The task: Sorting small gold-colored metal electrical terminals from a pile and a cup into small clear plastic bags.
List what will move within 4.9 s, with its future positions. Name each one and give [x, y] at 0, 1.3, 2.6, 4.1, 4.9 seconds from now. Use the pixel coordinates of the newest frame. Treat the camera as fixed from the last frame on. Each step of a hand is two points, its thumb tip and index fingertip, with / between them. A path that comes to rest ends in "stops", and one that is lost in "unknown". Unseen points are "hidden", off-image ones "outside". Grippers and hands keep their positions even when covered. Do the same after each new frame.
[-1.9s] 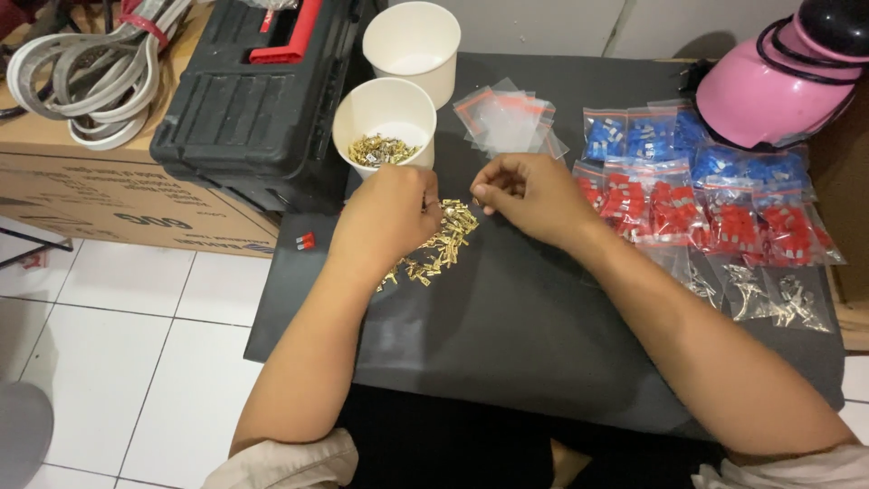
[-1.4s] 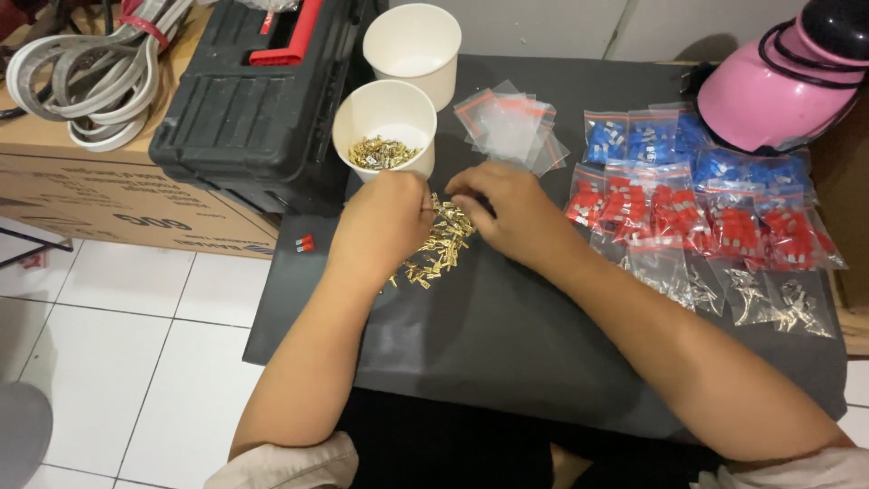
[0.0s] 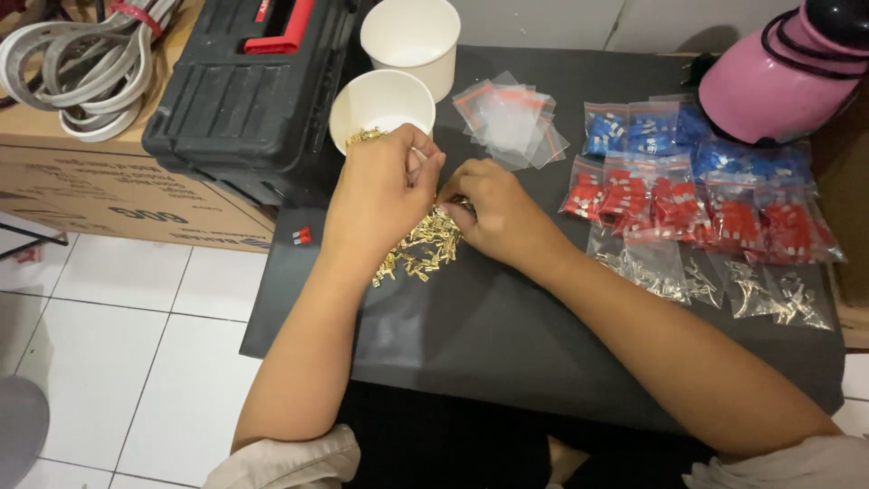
pile of gold metal terminals: [422, 244] [422, 244] [422, 244] [387, 229] [394, 227]
left hand: [434, 159]/[432, 163] [519, 201]/[517, 206] [355, 239]/[360, 232] [401, 255]/[394, 242] [398, 246]/[399, 240]
right hand: [445, 209]/[442, 202] [537, 201]/[542, 196] [434, 217]/[430, 194] [454, 212]/[429, 216] [443, 225]/[424, 227]

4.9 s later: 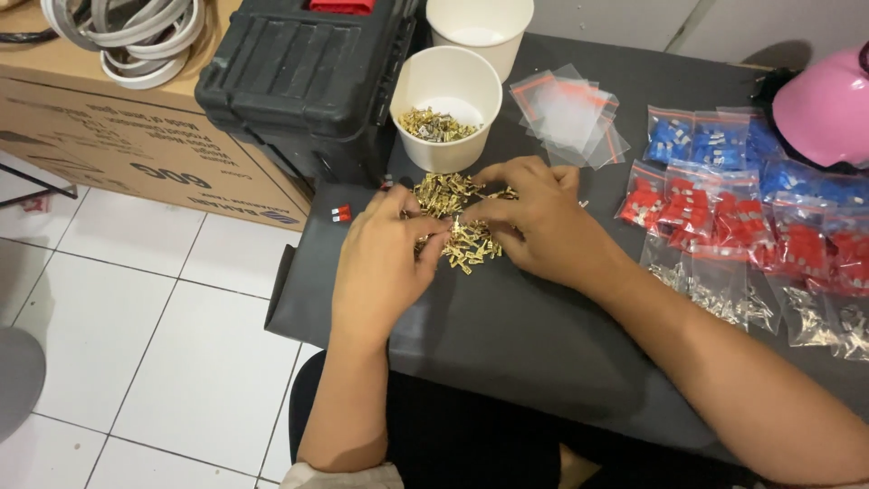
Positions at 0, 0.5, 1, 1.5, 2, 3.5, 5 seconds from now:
pile of gold metal terminals: [455, 217] [447, 219] [454, 219] [457, 222] [455, 224] [494, 233] [494, 233]
left hand: [444, 238]/[444, 232] [447, 250]/[440, 230] [446, 234]/[447, 230] [433, 218]/[432, 223] [435, 201]/[435, 207] [578, 238]/[572, 238] [504, 175]/[508, 169]
right hand: [491, 221]/[471, 221] [474, 227]/[464, 222] [461, 220]/[463, 214] [467, 220]/[470, 215] [459, 226]/[463, 217] [600, 219]/[601, 215] [514, 216]/[521, 212]

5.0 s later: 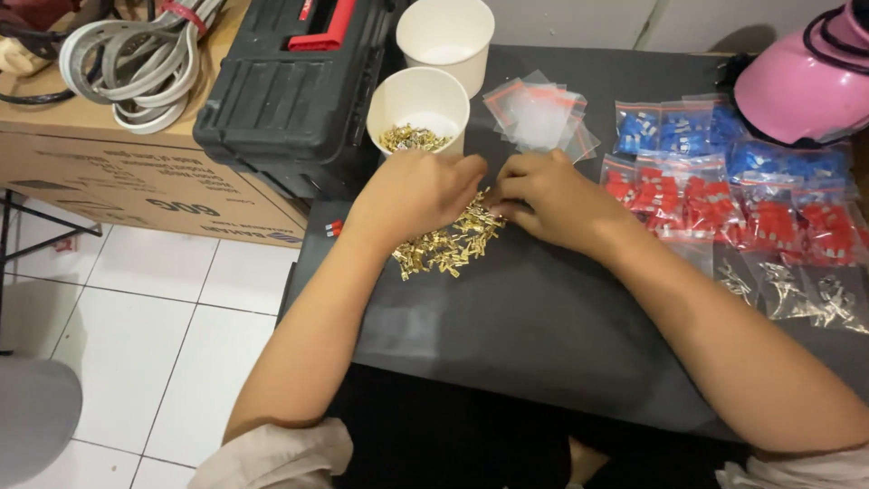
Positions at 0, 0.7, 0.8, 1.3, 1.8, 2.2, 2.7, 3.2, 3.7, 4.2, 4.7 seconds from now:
small silver metal terminal: hidden hidden hidden [495, 188] [511, 179] [512, 179] [508, 180] [500, 191] [493, 200] [503, 191] [556, 183]
left hand: [474, 178]/[479, 173] [439, 213]/[439, 217] [438, 218]/[429, 224] [447, 207]/[434, 206] [462, 203]/[469, 200] [456, 228]/[463, 223] [458, 218]/[467, 207] [454, 218]/[455, 212] [454, 237]/[460, 231] [459, 234]/[465, 229] [509, 212]/[513, 204]
right hand: [493, 216]/[499, 211] [476, 213]/[479, 207] [478, 205]/[477, 199] [499, 188]/[497, 178] [511, 182]/[513, 172] [512, 182]/[515, 172] [511, 182]/[509, 174] [506, 192]/[502, 185] [499, 202]/[494, 195] [507, 191]/[504, 186] [563, 179]/[563, 175]

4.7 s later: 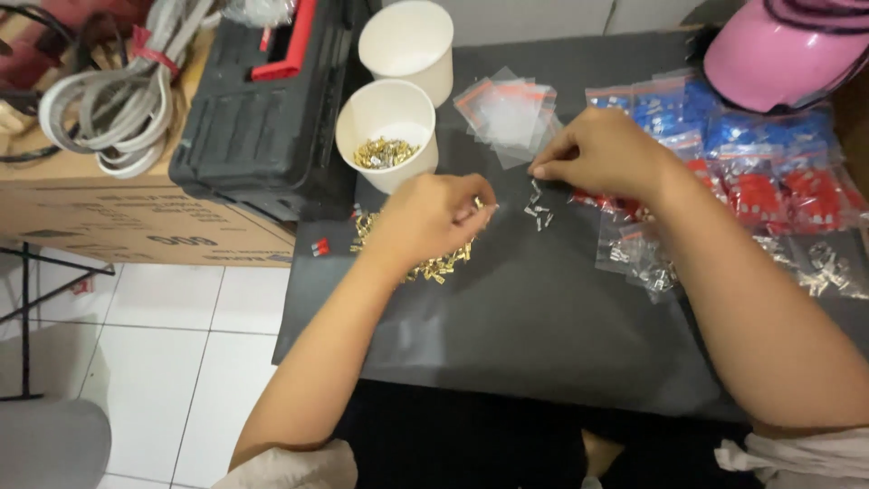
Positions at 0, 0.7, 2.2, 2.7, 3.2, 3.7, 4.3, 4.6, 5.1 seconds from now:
pile of gold metal terminals: [428, 253] [428, 253] [428, 253] [412, 253] [409, 246] [408, 246] [402, 248] stops
left hand: [486, 213]/[489, 204] [472, 184]/[481, 179] [339, 251]/[350, 237] [374, 275]/[361, 247] [356, 257]/[352, 246] [363, 262]/[364, 256] [349, 255]/[348, 246] [347, 255]/[348, 246] [355, 258]/[356, 247]
right hand: [538, 174]/[538, 170] [538, 113]/[523, 96] [633, 257]/[639, 252] [373, 249]/[375, 241] [379, 241]/[386, 235] [395, 264]/[394, 252] [397, 248]/[396, 239] [400, 260]/[402, 257] [393, 234]/[395, 230]

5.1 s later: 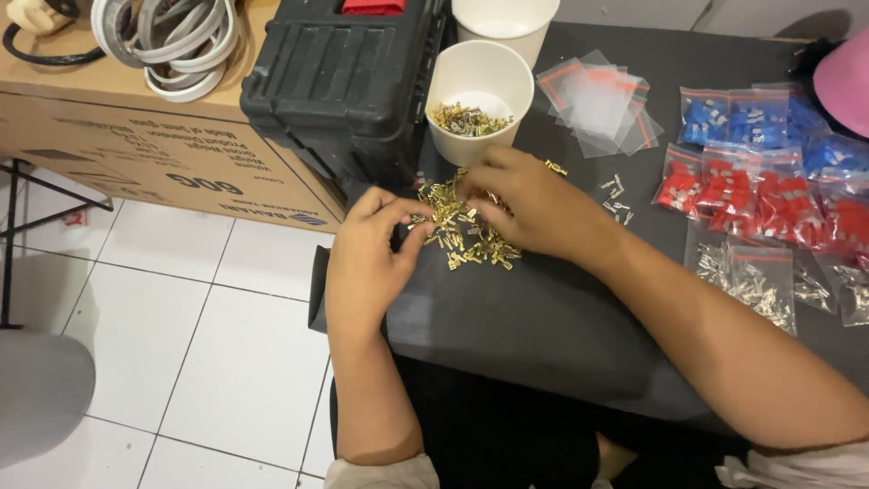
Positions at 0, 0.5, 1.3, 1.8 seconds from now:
left hand: [427, 226]/[432, 215] [439, 239]/[441, 232] [434, 231]/[438, 226] [434, 233]/[438, 231]
right hand: [469, 206]/[470, 202] [479, 233]/[469, 225] [490, 220]/[490, 214] [491, 217]/[492, 215]

